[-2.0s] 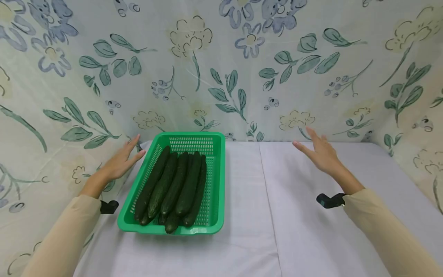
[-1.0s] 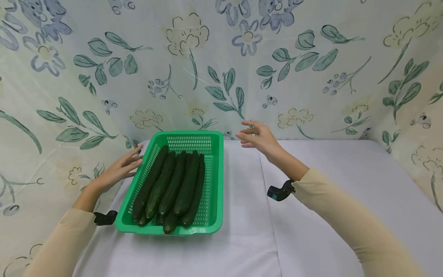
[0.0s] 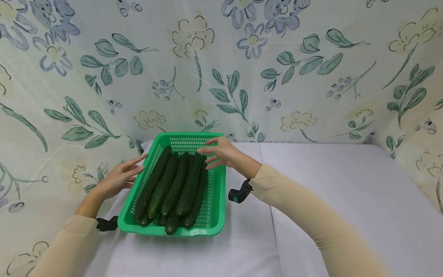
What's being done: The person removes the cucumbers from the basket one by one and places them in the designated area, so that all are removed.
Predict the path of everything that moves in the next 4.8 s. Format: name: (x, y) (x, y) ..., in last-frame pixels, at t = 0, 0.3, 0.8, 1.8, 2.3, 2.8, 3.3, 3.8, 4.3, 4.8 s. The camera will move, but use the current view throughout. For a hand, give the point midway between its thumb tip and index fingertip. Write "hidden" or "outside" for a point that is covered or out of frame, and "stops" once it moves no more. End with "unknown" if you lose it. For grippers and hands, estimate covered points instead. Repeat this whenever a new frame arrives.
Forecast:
dark green cucumber: (190, 185) (190, 185) (190, 185) (190, 185) (191, 183) (192, 181) (204, 173) (217, 171) (228, 172) (237, 176)
right hand: (205, 147) (200, 153) (197, 159) (194, 166) (195, 162) (198, 158) (211, 150) (222, 148) (233, 148) (243, 154)

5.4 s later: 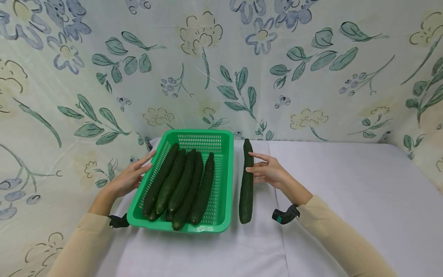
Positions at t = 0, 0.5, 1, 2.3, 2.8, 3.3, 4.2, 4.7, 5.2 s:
dark green cucumber: (247, 182) (248, 186) (251, 188) stops
right hand: (252, 161) (253, 167) (254, 169) (255, 173) (257, 169) (255, 157) (225, 147) (211, 155) (204, 161)

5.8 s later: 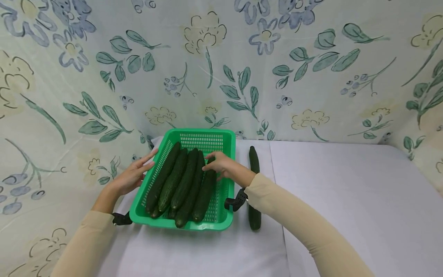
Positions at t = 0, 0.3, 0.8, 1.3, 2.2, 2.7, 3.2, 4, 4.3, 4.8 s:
dark green cucumber: (208, 187) (208, 187) (207, 188) (206, 188) (205, 186) (208, 177) (216, 174) (237, 168) (246, 170) (258, 175)
right hand: (206, 164) (207, 168) (207, 173) (207, 172) (207, 167) (209, 158) (216, 152) (237, 145) (247, 148) (258, 153)

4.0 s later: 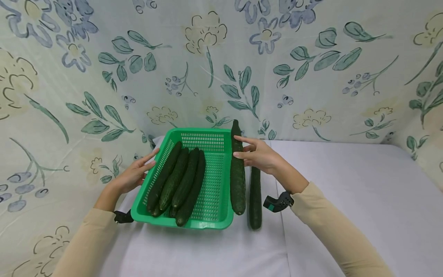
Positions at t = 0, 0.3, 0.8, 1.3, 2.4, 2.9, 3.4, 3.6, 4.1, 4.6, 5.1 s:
dark green cucumber: (237, 168) (246, 170) (259, 174) (269, 180) (274, 187) stops
right hand: (238, 145) (247, 147) (259, 152) (269, 160) (273, 169) (272, 169) (272, 170) (273, 170) (278, 165) (276, 154) (261, 141)

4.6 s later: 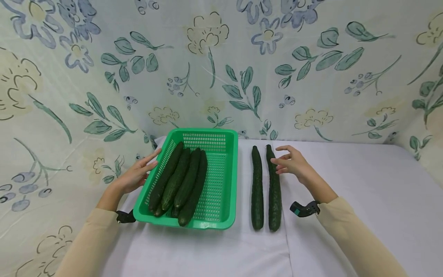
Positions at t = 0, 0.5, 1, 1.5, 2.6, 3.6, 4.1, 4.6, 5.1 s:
right hand: (278, 154) (263, 142) (245, 138) (225, 141) (195, 158) (190, 163) (191, 164) (192, 162) (194, 159)

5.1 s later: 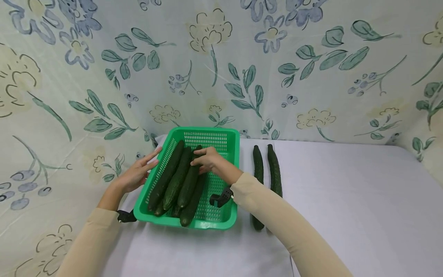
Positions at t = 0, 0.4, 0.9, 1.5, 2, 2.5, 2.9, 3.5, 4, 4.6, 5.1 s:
dark green cucumber: (192, 176) (193, 175) (196, 171) (213, 165) (230, 164) (245, 168) (260, 172) (278, 176) (289, 180) (294, 186) (296, 188)
right hand: (195, 159) (197, 156) (200, 150) (216, 142) (232, 141) (246, 144) (260, 147) (279, 152) (290, 157) (296, 164) (297, 168)

